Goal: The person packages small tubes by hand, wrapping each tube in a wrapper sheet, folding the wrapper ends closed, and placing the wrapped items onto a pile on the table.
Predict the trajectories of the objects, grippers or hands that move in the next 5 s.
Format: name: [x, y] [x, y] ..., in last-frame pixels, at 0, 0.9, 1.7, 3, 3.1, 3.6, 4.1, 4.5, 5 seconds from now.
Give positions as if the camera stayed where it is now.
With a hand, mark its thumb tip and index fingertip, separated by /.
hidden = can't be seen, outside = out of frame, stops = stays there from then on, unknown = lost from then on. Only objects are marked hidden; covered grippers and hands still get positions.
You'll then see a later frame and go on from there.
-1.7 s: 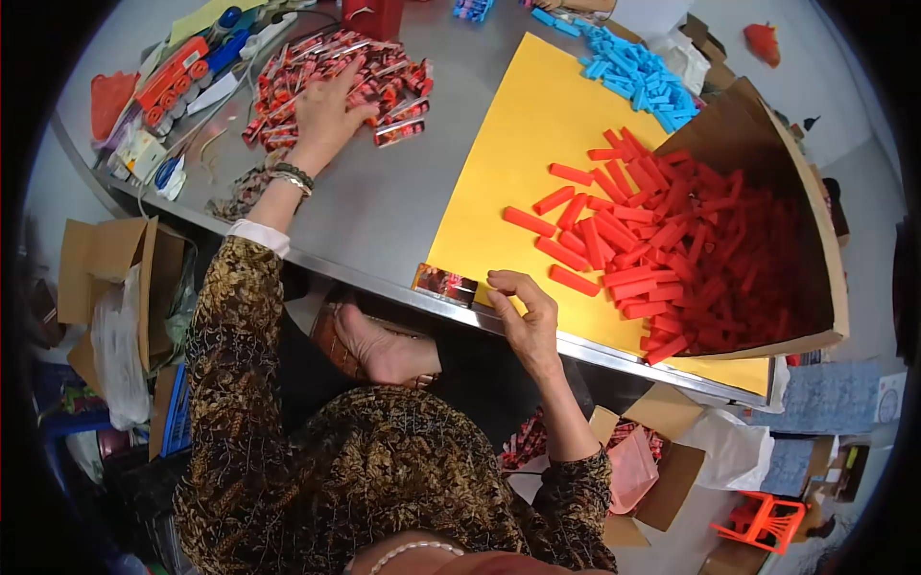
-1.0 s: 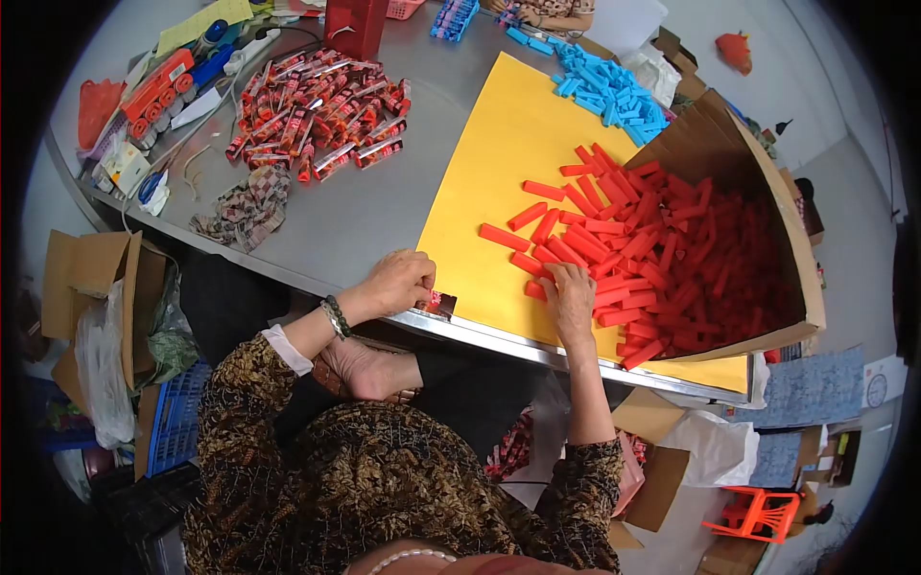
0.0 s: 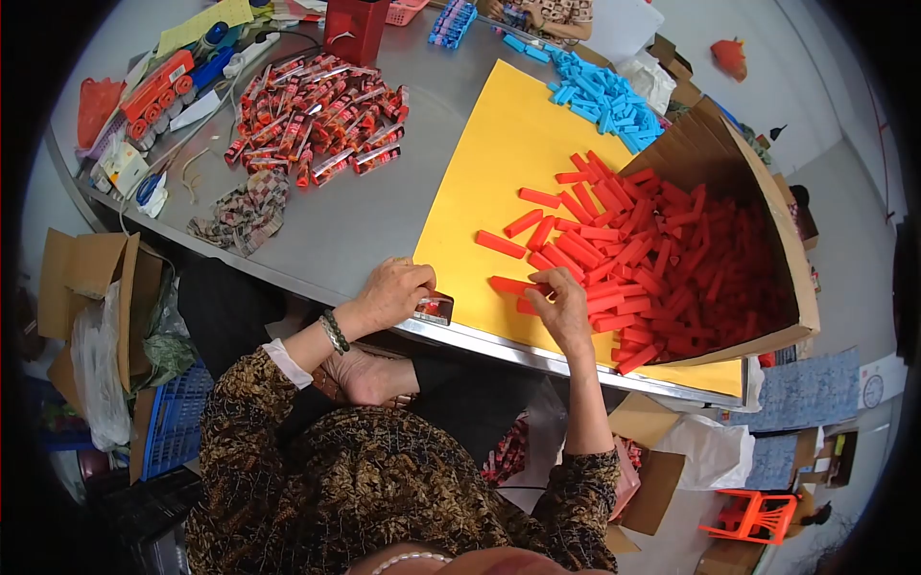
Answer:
red plastic tube: [517, 287] [498, 295] [494, 300] [512, 311] [507, 313] [490, 303] [475, 302] [472, 298] [457, 296]
printed red and black wrapper: [430, 305] [441, 294] [440, 290] [455, 310] [457, 312] [468, 309] [472, 303] [464, 300] [455, 298]
left hand: [427, 289]/[426, 288] [437, 297]/[433, 299] [447, 297]/[429, 295] [458, 326]/[451, 308] [460, 327]/[455, 311] [468, 316]/[475, 305] [466, 307]/[474, 300] [455, 305]/[464, 289] [453, 306]/[463, 290]
right hand: [530, 292]/[536, 280] [498, 294]/[505, 276] [492, 306]/[509, 286] [513, 323]/[534, 300] [510, 321]/[528, 300] [486, 314]/[506, 293] [479, 314]/[494, 295] [477, 315]/[499, 289] [469, 305]/[476, 289]

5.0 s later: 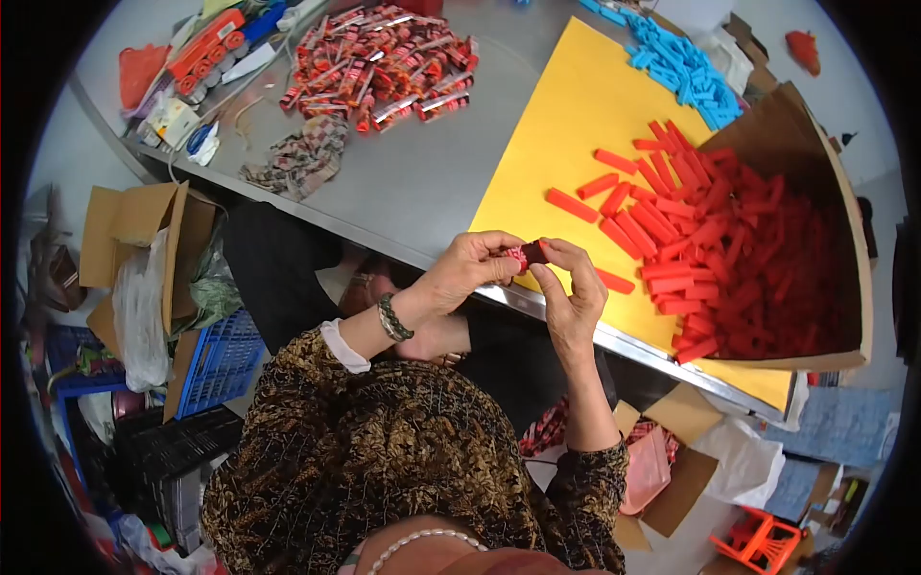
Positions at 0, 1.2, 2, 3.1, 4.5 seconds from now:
red plastic tube: [612, 280] [611, 282] [594, 274] [557, 263] [572, 265]
printed red and black wrapper: hidden [492, 263] [498, 256] [505, 260] [506, 249]
left hand: [516, 266]/[529, 250] [490, 270]/[491, 248] [498, 243]/[497, 237] [506, 263]/[496, 264] [510, 262]/[497, 254]
right hand: [534, 267]/[544, 250] [612, 296]/[625, 272] [592, 282]/[606, 268] [541, 273]/[560, 261] [566, 273]/[585, 260]

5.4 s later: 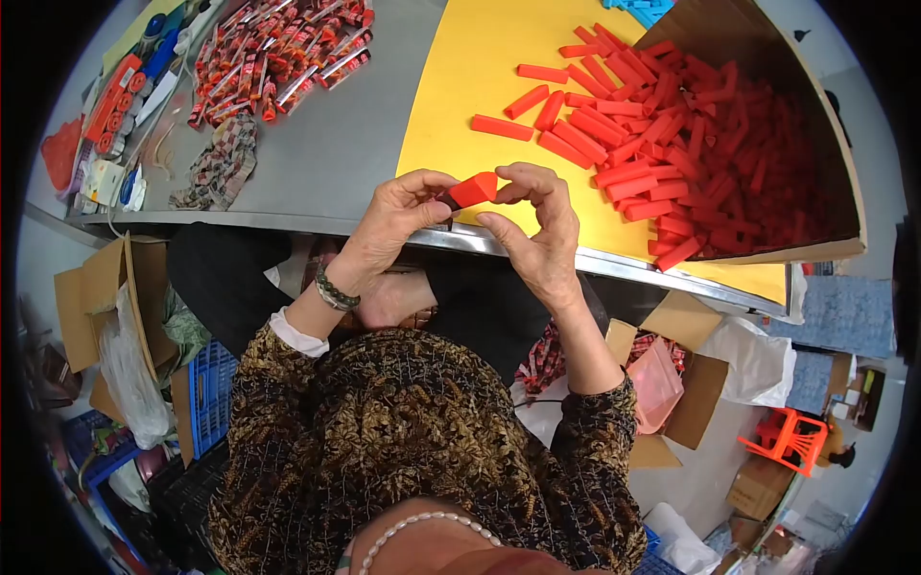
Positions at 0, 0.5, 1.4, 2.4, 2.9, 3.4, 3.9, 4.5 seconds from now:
red plastic tube: [471, 191] [471, 197] [456, 197] [397, 165] hidden hidden hidden hidden
red plastic tube: [501, 128] [501, 128] [501, 128] [501, 128] [501, 128] [500, 129] [500, 149] [519, 187]
printed red and black wrapper: [446, 200] [448, 204] [447, 201] [396, 166] hidden hidden hidden hidden
left hand: [449, 210]/[457, 187] [447, 215]/[456, 190] [456, 212]/[462, 183] [401, 169]/[409, 152] [289, 129]/[283, 93] [203, 170]/[203, 169] [279, 170]/[269, 154] [424, 213]/[419, 203]
right hand: [477, 220]/[507, 174] [470, 217]/[494, 177] [467, 213]/[477, 191] [458, 199]/[462, 173] [476, 219]/[473, 209] [520, 148]/[520, 121] [511, 163]/[515, 146] [534, 191]/[545, 175]

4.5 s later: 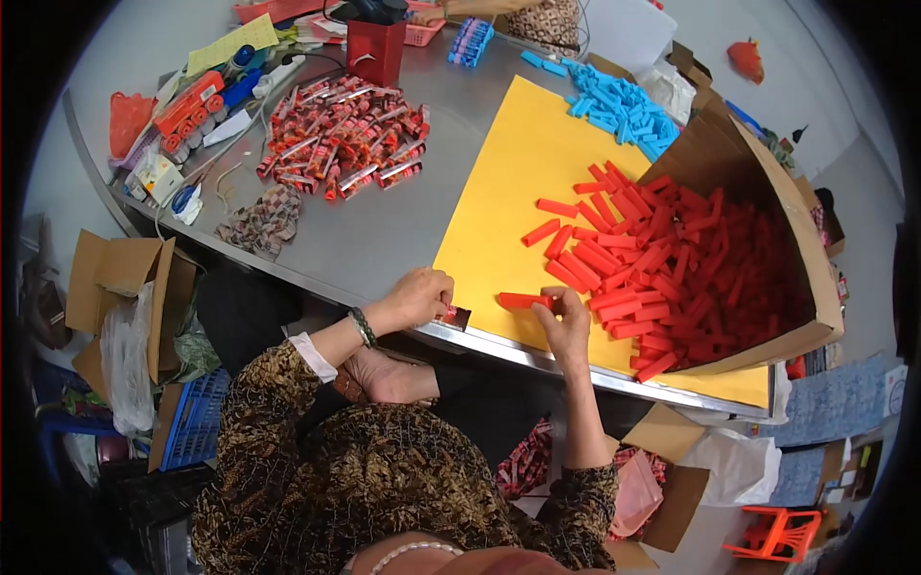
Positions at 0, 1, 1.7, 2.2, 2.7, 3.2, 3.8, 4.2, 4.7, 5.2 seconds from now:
red plastic tube: [524, 302] [502, 285] [499, 292] [486, 290] [515, 292] [504, 299] [503, 315] [493, 308] [488, 301] [479, 301]
printed red and black wrapper: [449, 315] [445, 302] [445, 287] [456, 307] [463, 298] [454, 287] [465, 307] [471, 311] [481, 305] [471, 304]
left hand: [445, 312]/[442, 304] [440, 290]/[442, 286] [450, 285]/[443, 288] [470, 296]/[470, 291] [468, 300]/[460, 305] [462, 299]/[447, 296] [468, 316]/[470, 297] [480, 322]/[483, 304] [478, 306]/[487, 298] [468, 306]/[478, 290]
right hand: [536, 306]/[546, 294] [495, 296]/[506, 276] [493, 302]/[505, 283] [478, 299]/[491, 283] [506, 300]/[520, 289] [498, 308]/[512, 293] [497, 325]/[505, 310] [496, 315]/[511, 297] [493, 309]/[510, 290] [482, 316]/[503, 287]

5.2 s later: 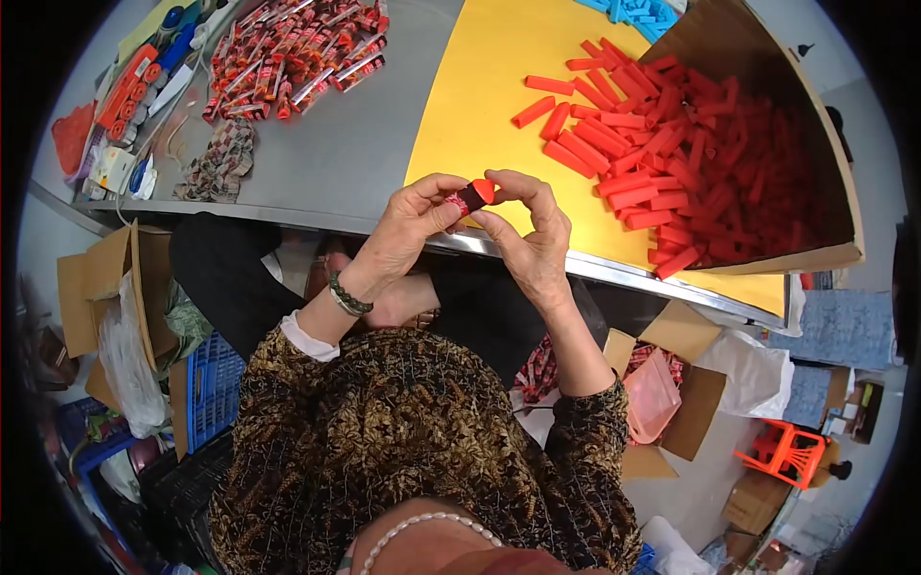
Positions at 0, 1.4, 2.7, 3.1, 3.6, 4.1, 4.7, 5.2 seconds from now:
red plastic tube: [469, 198] [483, 202] [439, 187] [359, 105] hidden hidden hidden hidden
red plastic tube: [555, 121] [555, 121] [555, 121] [555, 121] [555, 121] [558, 122] [528, 139] [528, 168]
printed red and black wrapper: [459, 204] [469, 209] [437, 190] [359, 105] hidden hidden hidden hidden
left hand: [456, 206]/[467, 185] [462, 213]/[473, 198] [433, 188]/[446, 182] [360, 106]/[363, 106] [380, 82]/[373, 75] [436, 208]/[430, 195] [433, 203]/[431, 198] [440, 196]/[442, 188]
right hand: [475, 217]/[497, 178] [501, 207]/[512, 189] [505, 206]/[507, 187] [486, 216]/[485, 206] [480, 219]/[479, 213] [550, 116]/[570, 111] [535, 150]/[540, 137] [521, 176]/[530, 151]

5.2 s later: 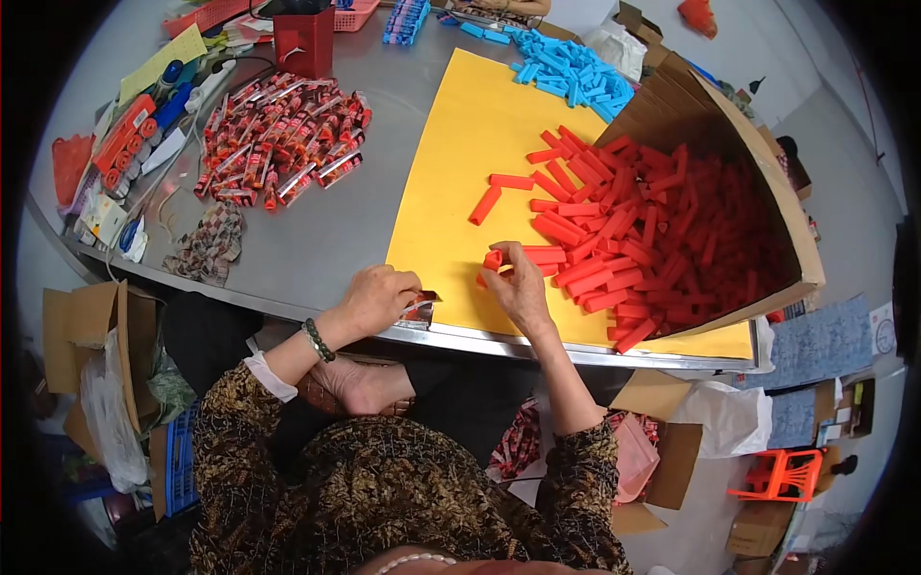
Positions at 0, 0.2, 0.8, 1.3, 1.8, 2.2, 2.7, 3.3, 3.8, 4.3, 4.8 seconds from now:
red plastic tube: [491, 266] [494, 272] [486, 278] [467, 286] [473, 288] [467, 294] [463, 298] [465, 308] [456, 294] stops
printed red and black wrapper: [416, 302] [418, 290] [422, 287] [422, 286] [421, 287] [426, 295] [430, 297] [434, 303] [439, 299] [447, 301] [445, 304]
left hand: [413, 294]/[415, 287] [417, 285]/[416, 281] [429, 287]/[421, 292] [428, 295]/[419, 290] [422, 297]/[413, 290] [430, 304]/[421, 297] [433, 310]/[424, 301] [445, 318]/[444, 297] [445, 310]/[450, 289] stops
right hand: [485, 274]/[492, 250] [488, 277]/[497, 257] [488, 279]/[501, 261] [452, 299]/[468, 279] [461, 300]/[473, 278] [472, 302]/[471, 282] [470, 312]/[470, 290] [461, 319]/[471, 289] [460, 312]/[480, 279] [467, 305]/[474, 284] [466, 303]/[478, 284]

